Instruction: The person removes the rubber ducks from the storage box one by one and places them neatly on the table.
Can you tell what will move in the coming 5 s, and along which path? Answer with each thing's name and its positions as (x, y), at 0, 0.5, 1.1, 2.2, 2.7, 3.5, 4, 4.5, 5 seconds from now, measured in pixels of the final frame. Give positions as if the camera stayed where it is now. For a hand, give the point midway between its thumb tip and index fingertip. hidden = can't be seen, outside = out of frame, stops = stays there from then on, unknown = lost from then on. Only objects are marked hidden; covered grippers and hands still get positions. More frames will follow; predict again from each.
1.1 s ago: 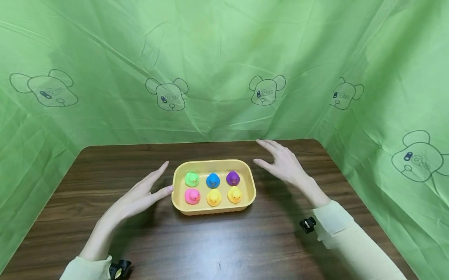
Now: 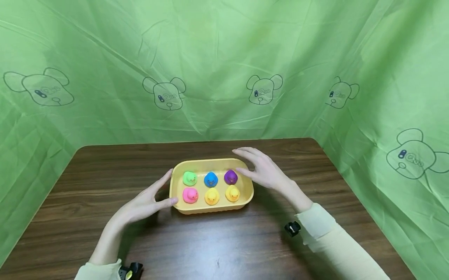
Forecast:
purple rubber duck: (231, 177) (231, 177) (231, 177) (229, 176) (230, 177) (231, 174) (235, 170) (243, 163) (255, 160)
right hand: (233, 162) (225, 170) (226, 177) (226, 180) (227, 181) (227, 178) (231, 173) (240, 165) (251, 161)

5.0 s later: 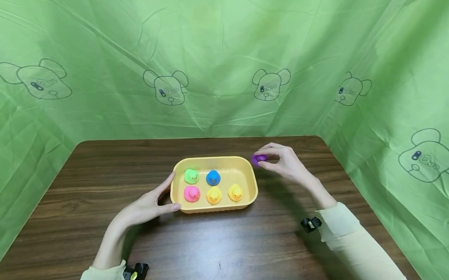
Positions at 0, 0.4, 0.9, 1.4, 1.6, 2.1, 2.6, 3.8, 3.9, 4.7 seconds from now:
purple rubber duck: (260, 159) (264, 159) (265, 161) (263, 165) stops
right hand: (256, 160) (261, 160) (262, 162) (262, 166) (261, 167) (260, 168) (260, 169) (268, 157) (268, 157) (254, 161)

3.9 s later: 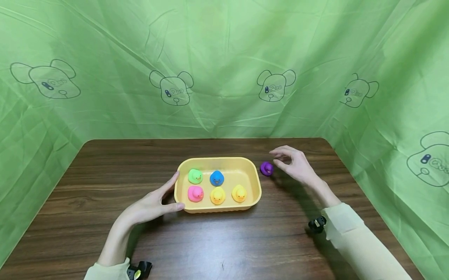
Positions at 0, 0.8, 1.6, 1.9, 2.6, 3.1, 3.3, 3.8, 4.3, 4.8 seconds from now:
yellow rubber duck: (239, 194) (239, 194) (239, 194) (239, 194) (239, 194) (239, 193) (239, 194) (238, 192) (240, 185) (245, 178)
right hand: (272, 158) (258, 162) (243, 177) (240, 185) (237, 195) (236, 198) (236, 198) (236, 196) (237, 188) (243, 181)

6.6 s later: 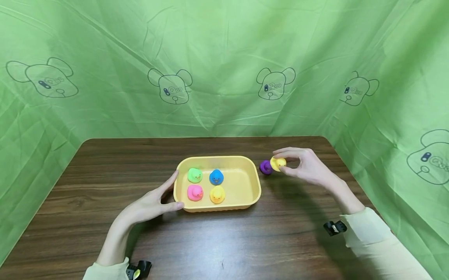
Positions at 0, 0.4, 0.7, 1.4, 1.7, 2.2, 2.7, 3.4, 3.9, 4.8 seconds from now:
yellow rubber duck: (278, 163) (284, 162) (287, 162) (287, 163) (286, 165) stops
right hand: (277, 164) (284, 163) (287, 162) (287, 164) (286, 165) (285, 167) (284, 168) (285, 162) (288, 154) (275, 151)

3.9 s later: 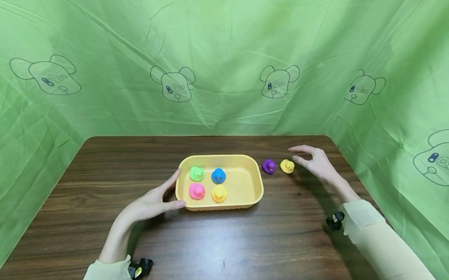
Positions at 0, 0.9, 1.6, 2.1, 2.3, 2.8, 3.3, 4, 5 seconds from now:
right hand: (291, 153) (278, 150) (262, 151) (247, 156) (240, 158) (227, 166) (217, 183) (216, 191) (215, 195)

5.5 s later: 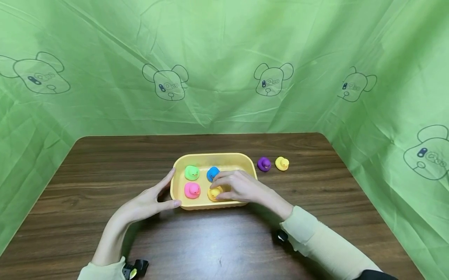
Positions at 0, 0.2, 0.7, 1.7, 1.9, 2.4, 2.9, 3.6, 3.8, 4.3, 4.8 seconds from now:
yellow rubber duck: (215, 193) (215, 193) (215, 192) (217, 188) (219, 186) (223, 181) (231, 177) (241, 171) (245, 169) (253, 166) (261, 164)
right hand: (212, 196) (212, 196) (212, 194) (213, 190) (215, 188) (221, 182) (229, 179) (239, 173) (243, 172) (252, 169) (261, 167)

